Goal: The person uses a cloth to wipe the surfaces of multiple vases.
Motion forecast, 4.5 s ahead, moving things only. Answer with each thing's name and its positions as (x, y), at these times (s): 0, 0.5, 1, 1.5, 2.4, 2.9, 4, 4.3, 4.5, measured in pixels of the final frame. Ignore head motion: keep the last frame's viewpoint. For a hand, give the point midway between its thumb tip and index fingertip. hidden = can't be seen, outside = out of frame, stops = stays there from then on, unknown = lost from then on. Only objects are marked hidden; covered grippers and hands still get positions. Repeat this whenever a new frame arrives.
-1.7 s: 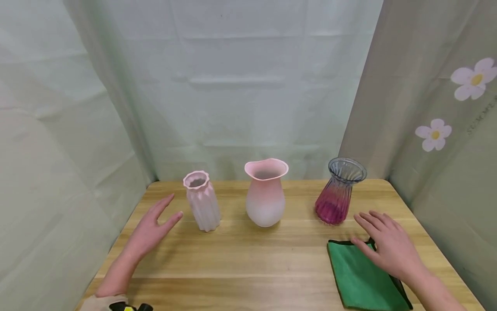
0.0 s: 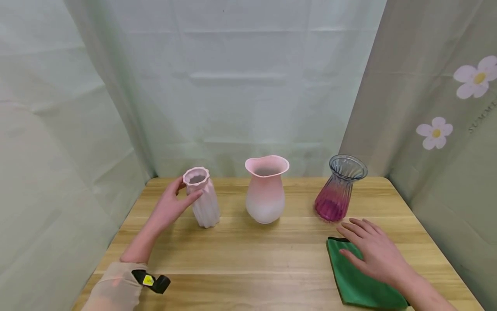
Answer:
green cloth with black trim: (362, 276) (362, 276) (362, 276) (362, 276) (362, 276) (359, 267) (356, 262) (356, 259) (349, 254)
right hand: (331, 241) (331, 250) (335, 259) (341, 279) (346, 293) (349, 293) (352, 277) (352, 274) (348, 266)

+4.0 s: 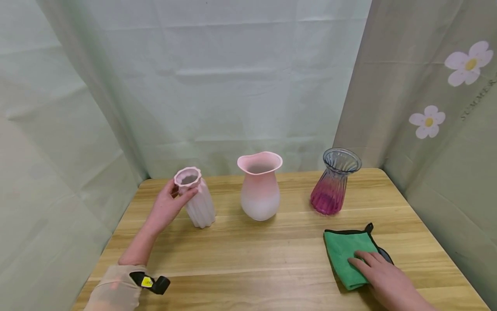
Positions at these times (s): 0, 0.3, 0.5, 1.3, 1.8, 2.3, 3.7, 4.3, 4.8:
green cloth with black trim: (352, 257) (351, 254) (344, 249) (278, 241) (243, 219) (223, 198) (207, 197) stops
right hand: (349, 270) (349, 267) (345, 259) (282, 232) (244, 213) (223, 196) (199, 183) (196, 183) (199, 188)

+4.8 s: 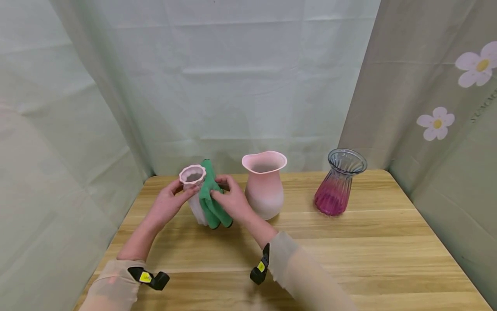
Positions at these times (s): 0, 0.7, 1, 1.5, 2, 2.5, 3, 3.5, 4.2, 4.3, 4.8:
green cloth with black trim: (211, 197) (214, 204) (216, 209) (216, 209) (212, 195) (210, 192) (212, 195) (216, 207) (213, 200) (212, 195) (211, 192)
right hand: (204, 185) (208, 195) (210, 200) (209, 199) (206, 185) (203, 181) (206, 185) (210, 196) (207, 189) (205, 185) (203, 182)

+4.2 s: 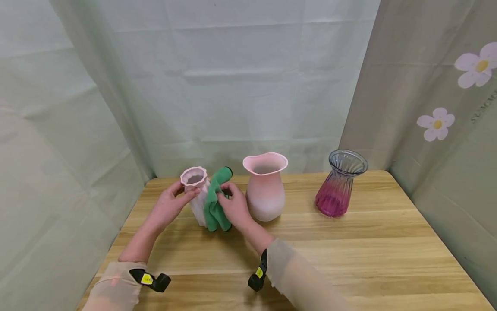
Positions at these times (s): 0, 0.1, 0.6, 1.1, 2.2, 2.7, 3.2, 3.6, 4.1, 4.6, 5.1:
green cloth with black trim: (214, 201) (213, 197) (212, 193) (218, 210) (220, 205) (219, 204) (219, 204) (218, 203) (217, 199) (210, 192) (210, 194)
right hand: (209, 191) (206, 187) (204, 184) (212, 199) (216, 197) (215, 197) (215, 196) (215, 195) (212, 189) (203, 180) (200, 181)

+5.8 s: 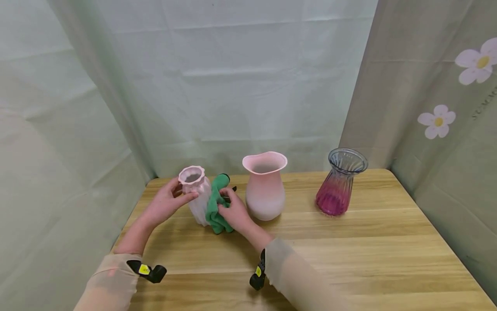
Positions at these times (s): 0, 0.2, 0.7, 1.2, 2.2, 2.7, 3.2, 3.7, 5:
green cloth with black trim: (217, 206) (217, 206) (215, 202) (209, 190) (217, 206) (215, 203) (208, 190) (208, 191) (217, 208)
right hand: (208, 199) (208, 198) (207, 192) (200, 181) (209, 199) (207, 193) (200, 180) (200, 184) (211, 199)

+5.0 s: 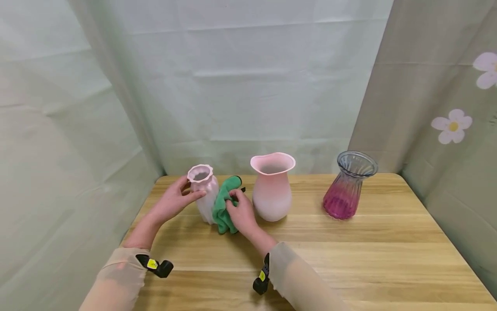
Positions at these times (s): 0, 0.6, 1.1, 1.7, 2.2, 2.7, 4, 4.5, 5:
green cloth with black trim: (224, 206) (224, 203) (224, 203) (225, 202) (224, 201) (224, 199) (216, 193) (220, 199) (223, 206)
right hand: (218, 198) (220, 195) (220, 194) (220, 194) (220, 193) (219, 192) (207, 178) (212, 187) (215, 197)

